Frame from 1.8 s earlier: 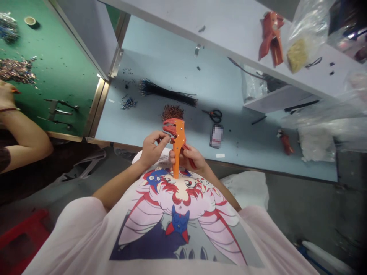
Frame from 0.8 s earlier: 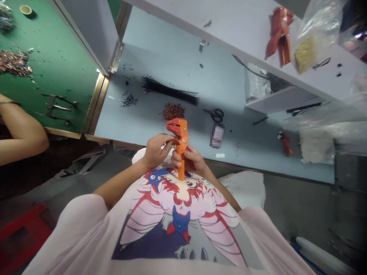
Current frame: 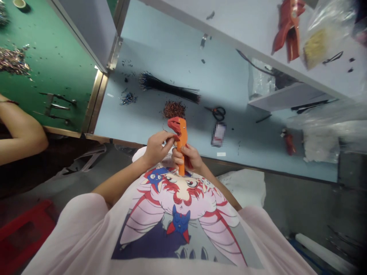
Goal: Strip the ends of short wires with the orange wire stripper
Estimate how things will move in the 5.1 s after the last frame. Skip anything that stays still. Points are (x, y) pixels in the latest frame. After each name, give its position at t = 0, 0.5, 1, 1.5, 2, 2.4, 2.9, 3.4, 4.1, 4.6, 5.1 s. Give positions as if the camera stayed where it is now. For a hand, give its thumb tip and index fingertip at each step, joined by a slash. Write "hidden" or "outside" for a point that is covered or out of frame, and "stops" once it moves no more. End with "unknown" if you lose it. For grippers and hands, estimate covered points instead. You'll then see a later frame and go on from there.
orange wire stripper: (182, 136) (176, 130) (183, 125) (189, 129) (191, 129) (187, 129) (190, 135) (196, 135) stops
left hand: (174, 138)/(176, 139) (169, 130)/(170, 132) (158, 135)/(159, 135) (167, 123)/(168, 123) (168, 129)/(168, 128) (185, 131)/(186, 133) (153, 134)/(152, 129) (153, 137)/(153, 130) (132, 114)/(126, 110) (126, 99)/(123, 97) unknown
right hand: (181, 147)/(177, 146) (177, 131)/(174, 135) (180, 133)/(186, 130) (186, 132)/(185, 134) (190, 137)/(186, 136) (186, 144)/(183, 134) (190, 143)/(194, 138) (193, 141)/(200, 139) stops

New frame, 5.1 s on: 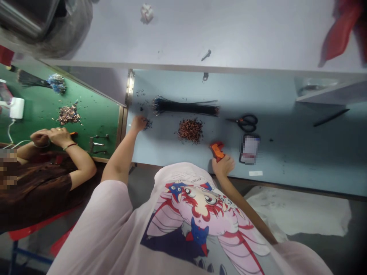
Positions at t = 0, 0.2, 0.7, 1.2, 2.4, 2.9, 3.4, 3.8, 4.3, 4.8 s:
orange wire stripper: (218, 152) (217, 152) (220, 159) (223, 167) (229, 125) stops
right hand: (216, 158)/(224, 156) (216, 158)/(224, 156) (215, 157)/(224, 155) (216, 156)/(223, 153) (212, 120)/(216, 107) (206, 112)/(207, 109) (215, 113)/(216, 109) (209, 111)/(210, 106) (200, 107)/(200, 108) (189, 113)/(187, 112)

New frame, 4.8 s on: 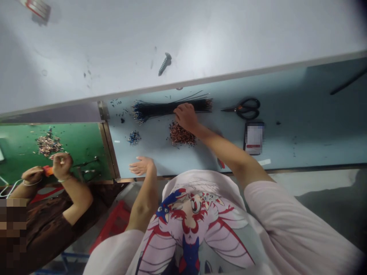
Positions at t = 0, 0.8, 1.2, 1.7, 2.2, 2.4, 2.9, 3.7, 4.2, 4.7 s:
right hand: (177, 114)/(175, 113) (162, 115)/(160, 116) (165, 114)/(163, 115) (194, 99)/(193, 99) (208, 97)/(206, 99) (218, 94)/(215, 96) (215, 111)/(213, 113) (214, 101)/(213, 102) (218, 103)/(217, 99) (228, 99)/(227, 95)

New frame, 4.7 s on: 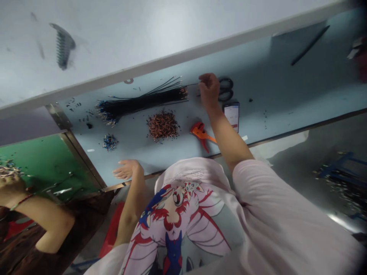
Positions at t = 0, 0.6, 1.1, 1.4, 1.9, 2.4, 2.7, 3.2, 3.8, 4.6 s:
single short black wire: (186, 86) (202, 93) (222, 141) (212, 163) (264, 141) (230, 128) (167, 160) (172, 172) (166, 178) (154, 173)
left hand: (124, 164)/(112, 170) (122, 164)/(115, 171) (135, 156)/(126, 152) (173, 121)/(162, 110) unknown
right hand: (200, 83)/(199, 79) (236, 87)/(237, 85) (231, 146)/(234, 142) (218, 164)/(218, 168) (266, 144)/(273, 147) (237, 127)/(236, 126) (182, 154)/(178, 155) (178, 123)/(174, 123) (193, 138)/(194, 126) (199, 147)/(200, 135)

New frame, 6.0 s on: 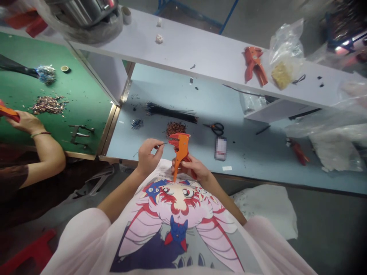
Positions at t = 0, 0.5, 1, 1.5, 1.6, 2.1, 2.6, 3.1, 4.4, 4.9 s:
orange wire stripper: (182, 148) (178, 151) (178, 150) (176, 150) (178, 149) (185, 142) (177, 159) stops
single short black wire: (150, 147) (144, 149) (144, 148) (144, 147) (146, 148) (143, 144) (148, 147) (154, 155) (142, 153) (145, 154)
left hand: (162, 146)/(163, 145) (158, 146)/(160, 146) (159, 146)/(160, 145) (158, 145)/(160, 145) (158, 145)/(160, 145) (155, 142)/(157, 143) (160, 146)/(161, 147) (165, 152)/(167, 154) (148, 150)/(151, 150) (151, 151)/(154, 151)
right hand: (182, 164)/(176, 154) (176, 168)/(171, 157) (172, 166)/(169, 155) (169, 165)/(172, 165) (169, 164)/(175, 165) (179, 153)/(180, 149) (176, 154)/(177, 147) (175, 150)/(175, 153) (170, 142)/(169, 142) (153, 132)/(153, 131)

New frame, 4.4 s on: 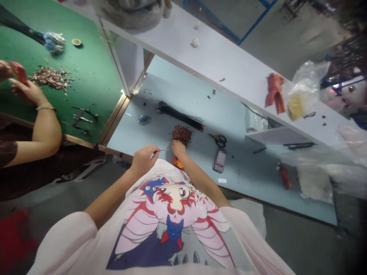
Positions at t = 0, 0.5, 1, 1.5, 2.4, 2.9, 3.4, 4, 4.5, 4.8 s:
orange wire stripper: (178, 163) (178, 163) (178, 162) (181, 163) (195, 156) (196, 158) (196, 158) (196, 151) (182, 161) (183, 161)
single short black wire: (150, 153) (154, 154) (155, 154) (153, 145) (166, 147) (165, 150) (165, 151) (161, 146) (160, 148) (162, 150)
left hand: (158, 152)/(160, 152) (161, 152)/(163, 153) (164, 153)/(165, 154) (164, 146)/(165, 146) (175, 149)/(177, 147) (176, 150)/(179, 148) (176, 151)/(178, 150) (170, 146)/(171, 146) (171, 149)/(173, 151) (174, 152)/(175, 153)
right hand: (174, 144)/(173, 144) (160, 131)/(159, 130) (182, 162)/(182, 160) (185, 169)/(186, 163) (194, 169)/(184, 166) (193, 173)/(185, 170) (191, 171)/(187, 173) (194, 159)/(187, 158) (183, 161)/(187, 153) (184, 156)/(184, 150)

